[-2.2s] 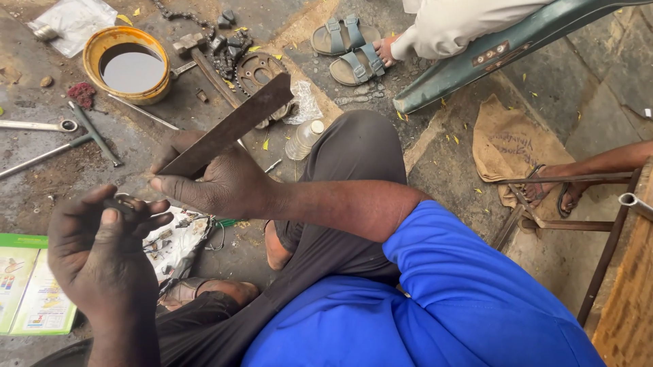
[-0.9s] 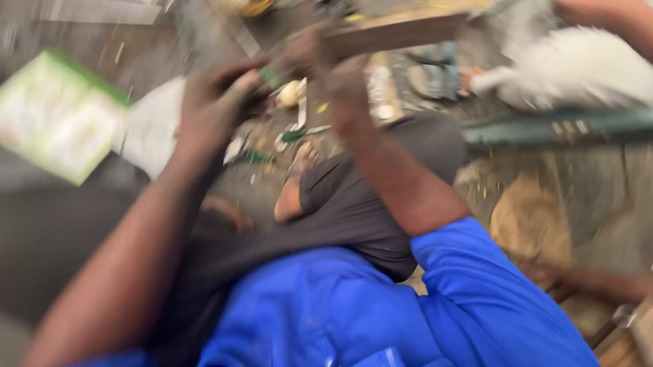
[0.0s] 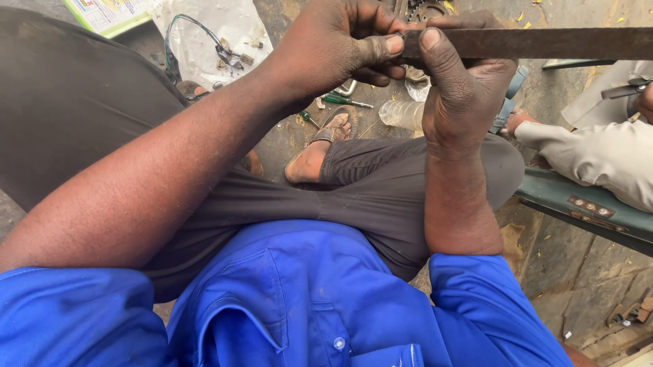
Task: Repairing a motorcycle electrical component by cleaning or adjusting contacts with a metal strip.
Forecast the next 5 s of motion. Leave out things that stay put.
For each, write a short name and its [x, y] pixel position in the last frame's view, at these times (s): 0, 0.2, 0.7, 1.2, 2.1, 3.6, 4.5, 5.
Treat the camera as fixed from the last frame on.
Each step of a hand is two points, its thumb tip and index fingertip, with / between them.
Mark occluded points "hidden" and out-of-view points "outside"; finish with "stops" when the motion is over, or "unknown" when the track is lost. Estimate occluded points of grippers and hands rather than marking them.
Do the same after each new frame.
long flat rusty metal file: [536, 44] [540, 41] [539, 41] [542, 41] [543, 37] [549, 39] [534, 34] [549, 39]
left hand: [399, 40]/[401, 36] [398, 43]/[402, 41] [396, 36]/[402, 37] [392, 34]/[396, 37] [390, 40]/[392, 41] [388, 34]/[394, 39] [400, 33]/[418, 22] [400, 34]/[417, 25]
right hand: [431, 38]/[439, 28] [433, 38]/[443, 29] [423, 36]/[432, 27] [414, 39]/[422, 33] [406, 42]/[415, 36] [410, 38]/[416, 28] [430, 49]/[438, 34] [434, 45]/[440, 38]

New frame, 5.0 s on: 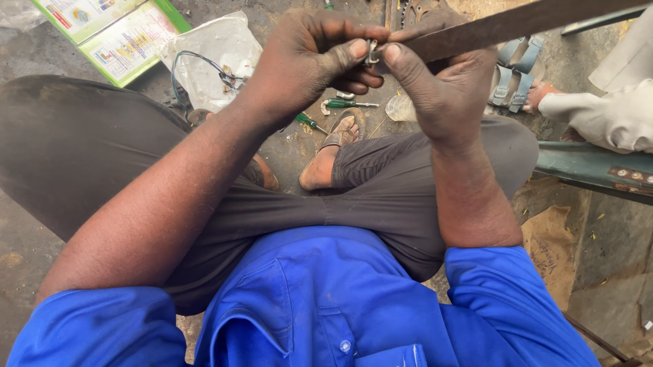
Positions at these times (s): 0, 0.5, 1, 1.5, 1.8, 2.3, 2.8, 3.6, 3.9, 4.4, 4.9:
long flat rusty metal file: [500, 28] [503, 28] [471, 20] [472, 44] [447, 55] [416, 96] [377, 120] [372, 73] [351, 65] [342, 68] [352, 75]
small black electrical switch part with metal contacts: [371, 54] [377, 61] [382, 58] [370, 55] [354, 54] [322, 53] hidden hidden hidden hidden hidden
left hand: [364, 45]/[382, 33] [368, 51]/[388, 39] [371, 51]/[381, 37] [366, 42]/[373, 44] [366, 56]/[367, 63] [321, 25]/[310, 69] outside/[272, 49] outside/[292, 6] outside/[315, 40] outside/[323, 31] [341, 2]/[329, 62]
right hand: [393, 50]/[398, 43] [400, 57]/[406, 49] [408, 37]/[410, 25] [399, 44]/[402, 32] [372, 77]/[367, 78] [380, 88]/[366, 41] [349, 137]/[350, 67] [347, 82]/[343, 32] [354, 73]/[347, 28] [338, 78]/[334, 29] [337, 74]/[350, 68]

